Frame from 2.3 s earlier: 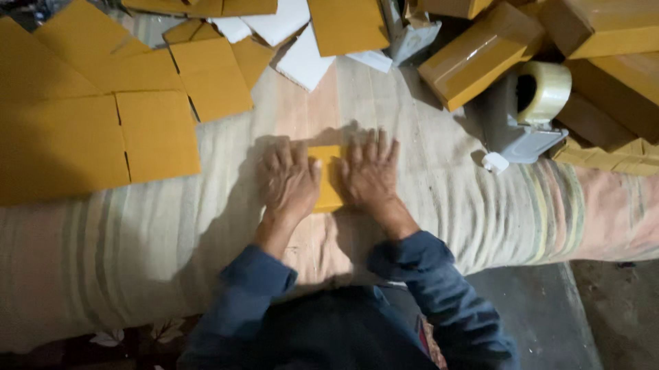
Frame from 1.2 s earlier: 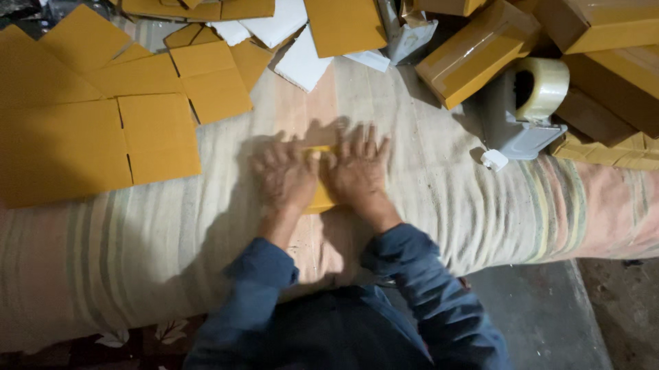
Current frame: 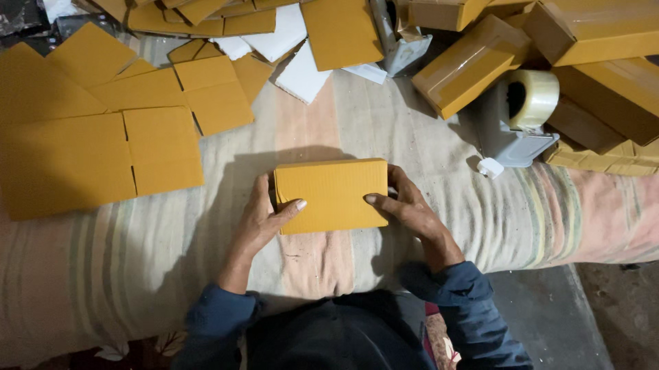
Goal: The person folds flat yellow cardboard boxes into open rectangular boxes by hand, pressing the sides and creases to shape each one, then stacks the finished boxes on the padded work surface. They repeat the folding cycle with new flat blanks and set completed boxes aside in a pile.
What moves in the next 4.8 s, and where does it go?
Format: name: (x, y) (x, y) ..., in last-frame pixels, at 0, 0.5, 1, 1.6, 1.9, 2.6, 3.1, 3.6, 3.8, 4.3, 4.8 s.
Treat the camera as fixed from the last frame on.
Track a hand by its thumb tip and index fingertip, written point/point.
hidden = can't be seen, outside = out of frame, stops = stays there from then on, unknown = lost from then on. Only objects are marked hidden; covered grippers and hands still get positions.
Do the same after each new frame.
small yellow cardboard box: (332, 195) (331, 169) (325, 176) (320, 179) stops
left hand: (303, 200)/(280, 171) (287, 190)/(287, 163) (297, 179)/(295, 171) (305, 174)/(297, 169) (316, 151)/(302, 141) (297, 144)/(287, 147) (291, 149)/(282, 152) (305, 161)/(294, 144) (313, 156)/(298, 144) (316, 157)/(300, 140) (310, 159)/(309, 147)
right hand: (370, 198)/(376, 167) (376, 189)/(374, 156) (375, 179)/(370, 158) (342, 155)/(357, 131) (315, 158)/(329, 143) (344, 149)/(355, 140) (344, 153)/(353, 146) (335, 161)/(343, 140) (324, 160)/(337, 140) (330, 158)/(342, 134) (319, 159)/(323, 147)

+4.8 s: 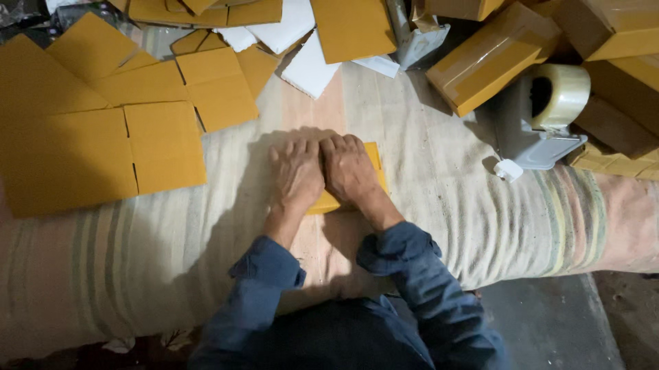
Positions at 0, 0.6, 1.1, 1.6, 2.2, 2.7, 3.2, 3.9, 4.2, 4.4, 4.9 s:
left hand: (317, 155)/(316, 143) (321, 225)/(322, 159) (311, 218)/(306, 158) (309, 214)/(296, 160) (317, 212)/(307, 159) (313, 170)/(290, 140) (321, 147)/(296, 132) (305, 147)/(295, 140) (318, 150)/(316, 139) (319, 141)/(313, 140) (330, 213)/(325, 162)
right hand: (327, 156)/(330, 142) (329, 215)/(335, 154) (351, 212)/(362, 149) (347, 207)/(363, 151) (346, 211)/(354, 149) (355, 173)/(369, 140) (326, 157)/(340, 131) (352, 149)/(363, 136) (322, 151)/(329, 139) (326, 146)/(333, 142) (337, 198)/(343, 151)

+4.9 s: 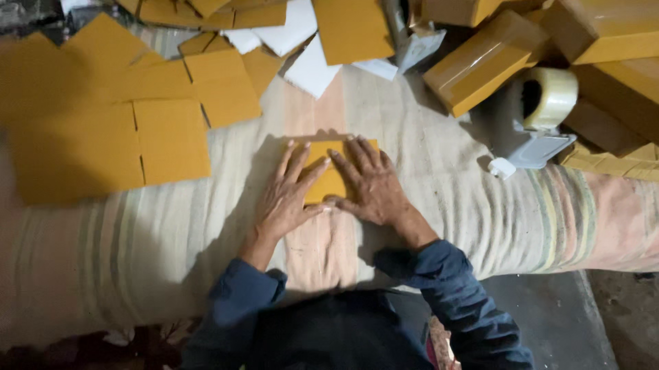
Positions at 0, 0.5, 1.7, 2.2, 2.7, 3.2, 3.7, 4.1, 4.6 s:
yellow cardboard box blank: (110, 151) (110, 151) (291, 147) (346, 163) (326, 177) (329, 179) (338, 168) (342, 172) (346, 177)
left hand: (329, 211)/(325, 161) (267, 181)/(251, 159) (312, 182)/(317, 183) (219, 184)/(213, 170) (275, 185)/(262, 150) (304, 200)/(285, 173) (312, 157)/(275, 119) (316, 167)/(306, 141) (309, 183)/(282, 153)
right hand: (336, 195)/(343, 150) (363, 176)/(376, 153) (391, 175)/(435, 145) (423, 165)/(423, 153) (391, 180)/(394, 138) (361, 149)/(364, 146) (402, 128)/(372, 136) (367, 159)/(360, 138) (317, 173)/(323, 137)

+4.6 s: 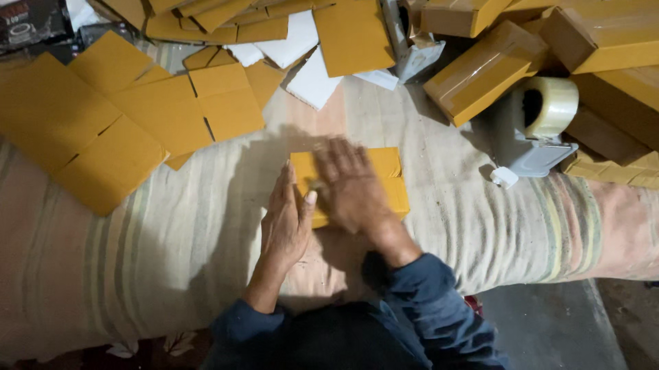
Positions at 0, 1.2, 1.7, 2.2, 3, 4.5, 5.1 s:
yellow cardboard box blank: (348, 187) (345, 189) (347, 187) (341, 188) (345, 187) (343, 186) (349, 173)
left hand: (311, 193)/(285, 163) (363, 159)/(355, 155) (331, 166)/(329, 149) (318, 152)/(312, 141) (325, 155)/(331, 142) (308, 177)/(303, 168) (305, 197)/(301, 174)
right hand: (319, 183)/(325, 147) (369, 172)/(370, 149) (345, 164)/(349, 153) (350, 155)/(356, 156) (337, 163)/(347, 151) (380, 173)/(397, 163) (384, 179)/(374, 157)

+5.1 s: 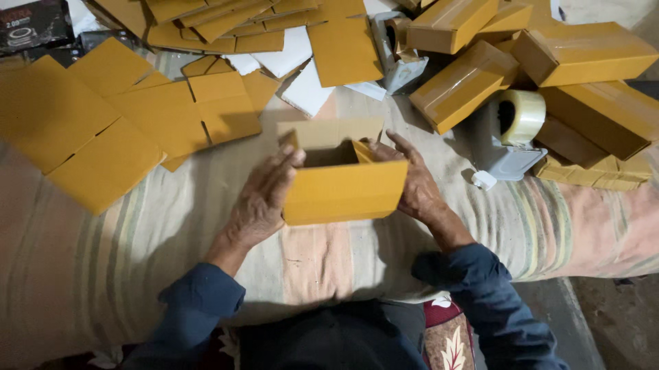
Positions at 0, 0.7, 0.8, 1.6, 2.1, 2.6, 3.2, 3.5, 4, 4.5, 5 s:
yellow cardboard box blank: (341, 177) (339, 216) (338, 214) (328, 217) (328, 220) (330, 192) (330, 199) stops
left hand: (298, 200)/(296, 176) (313, 262)/(296, 223) (307, 246)/(298, 221) (297, 227)/(294, 200) (285, 216)/(271, 192) (293, 181)/(286, 159) (288, 208)/(274, 191) (321, 189)/(302, 166) (304, 177)/(295, 169) (310, 169)/(302, 168) (308, 174)/(302, 170)
right hand: (373, 184)/(364, 162) (362, 257)/(359, 220) (368, 243)/(363, 213) (333, 221)/(348, 186) (332, 218)/(342, 184) (352, 191)/(368, 166) (290, 188)/(298, 163) (344, 181)/(353, 166) (347, 180)/(357, 167) (346, 171)/(353, 170) (349, 169)/(356, 165)

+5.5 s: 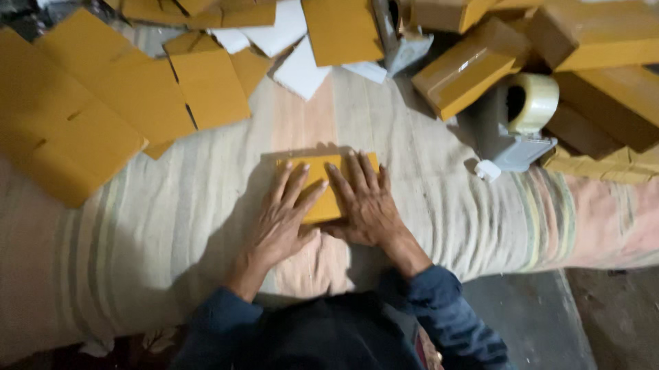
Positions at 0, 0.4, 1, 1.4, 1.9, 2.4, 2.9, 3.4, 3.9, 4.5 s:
left hand: (320, 226)/(324, 181) (303, 230)/(307, 178) (308, 223)/(299, 175) (319, 167)/(314, 152) (310, 159)/(303, 154) (305, 146)/(300, 152) (290, 145)/(288, 146) (339, 205)/(330, 162) (316, 222)/(311, 181) (295, 207)/(297, 190)
right hand: (323, 224)/(333, 164) (351, 218)/(363, 162) (351, 211)/(361, 167) (322, 168)/(327, 153) (351, 153)/(360, 153) (347, 154)/(354, 159) (299, 161)/(308, 159) (342, 199)/(361, 156) (368, 221)/(372, 176) (375, 174)/(373, 164)

